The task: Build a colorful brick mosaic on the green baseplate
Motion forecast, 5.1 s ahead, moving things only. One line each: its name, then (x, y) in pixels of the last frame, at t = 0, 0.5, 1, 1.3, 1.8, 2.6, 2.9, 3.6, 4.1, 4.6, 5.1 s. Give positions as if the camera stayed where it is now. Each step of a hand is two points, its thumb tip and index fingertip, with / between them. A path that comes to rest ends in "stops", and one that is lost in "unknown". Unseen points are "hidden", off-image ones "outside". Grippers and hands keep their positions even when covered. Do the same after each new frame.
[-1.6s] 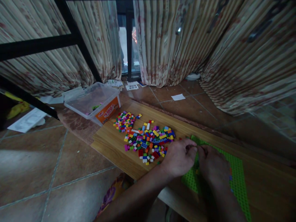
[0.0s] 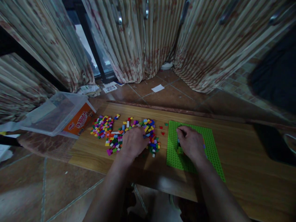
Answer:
left hand: (146, 138)/(145, 136) (144, 135)/(147, 136) (135, 122)/(137, 124) (135, 122)/(136, 124) (132, 120)/(133, 123) (98, 110)/(101, 111) (98, 110)/(102, 113) (81, 112)/(86, 113) (137, 123)/(140, 128) (153, 124)/(153, 130) (146, 121)/(146, 127)
right hand: (178, 129)/(177, 131) (173, 127)/(171, 126) (155, 127)/(146, 119) (151, 129)/(140, 121) (159, 128)/(152, 121) (138, 114)/(132, 113) (144, 120)/(141, 116) (142, 120)/(139, 113) (141, 132)/(140, 117) (153, 124)/(151, 126) (152, 127)/(149, 127)

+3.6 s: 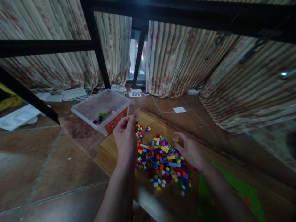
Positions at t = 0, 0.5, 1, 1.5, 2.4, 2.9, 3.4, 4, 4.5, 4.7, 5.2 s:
small pink brick: hidden hidden hidden hidden (193, 156) hidden hidden hidden (213, 175) (213, 176) (212, 178)
left hand: (136, 117)/(137, 119) (184, 150)/(185, 156) (199, 157)/(195, 162) (190, 150)/(187, 156) (201, 156)/(190, 162) (193, 154)/(190, 163) (179, 150)/(178, 155) (210, 173)/(209, 175) (213, 177)/(218, 179) (213, 177)/(220, 181) (214, 180)/(221, 185)
right hand: (176, 143)/(173, 134) (183, 160)/(185, 143) (199, 156)/(192, 156) (193, 157)/(188, 155) (194, 161)/(188, 155) (190, 161)/(188, 159) (240, 170)/(235, 167) (249, 191)/(241, 185) (229, 180)/(225, 168) (226, 178)/(222, 167) (225, 178)/(219, 164)

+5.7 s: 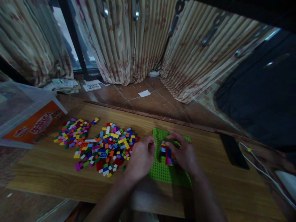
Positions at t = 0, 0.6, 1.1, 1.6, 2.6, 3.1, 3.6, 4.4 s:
small pink brick: (152, 144) (160, 146) (163, 148) (169, 142) (164, 143) stops
left hand: (156, 146)/(159, 141) (164, 147)/(163, 141) (168, 151)/(161, 142) (160, 151)/(161, 141) (166, 157)/(171, 145) (122, 124)/(122, 121) stops
right hand: (168, 141)/(168, 131) (163, 147)/(158, 145) (164, 151)/(160, 149) (171, 142)/(169, 141) (165, 143)/(163, 143) (153, 152)/(149, 151) (131, 154)/(128, 156) (130, 152)/(129, 154)

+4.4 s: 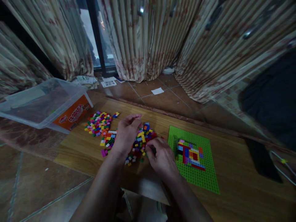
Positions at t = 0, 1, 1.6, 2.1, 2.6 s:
left hand: (143, 119)/(142, 116) (179, 153)/(180, 142) (180, 153)/(182, 145) (180, 154)/(182, 145) (179, 154)/(180, 145)
right hand: (148, 146)/(146, 147) (185, 143)/(178, 143) (183, 142)/(181, 143) (184, 143)/(179, 143) (184, 143)/(178, 144)

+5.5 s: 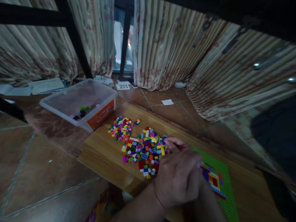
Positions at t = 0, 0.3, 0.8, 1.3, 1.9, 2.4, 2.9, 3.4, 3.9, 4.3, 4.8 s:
left hand: (197, 167)/(206, 160) (193, 150)/(190, 144) (205, 160)/(203, 166) (181, 158)/(181, 161) (199, 168)/(200, 162) (201, 172)/(201, 164) (201, 172)/(200, 163) (202, 175)/(200, 166) (184, 137)/(185, 144) (153, 122)/(155, 123) (141, 118)/(141, 118)

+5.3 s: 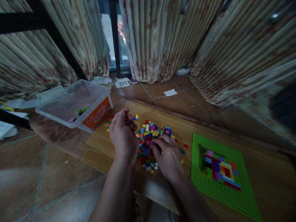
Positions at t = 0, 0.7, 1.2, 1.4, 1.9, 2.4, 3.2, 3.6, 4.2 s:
small purple brick: (152, 144) (219, 134) (224, 152) (221, 153) (211, 154) (200, 154) hidden hidden hidden
left hand: (129, 111)/(129, 111) (184, 130)/(183, 130) (208, 159)/(208, 153) (210, 161)/(208, 151) (211, 164)/(209, 153) (186, 132)/(186, 130) (175, 127)/(175, 126) (177, 128)/(177, 127) (208, 156)/(210, 149)
right hand: (153, 144)/(151, 142) (220, 137)/(215, 136) (228, 152)/(220, 147) (225, 155)/(217, 151) (215, 155)/(211, 152) (204, 155)/(198, 152) (184, 167)/(181, 166) (182, 167)/(178, 172) (225, 152)/(221, 152)

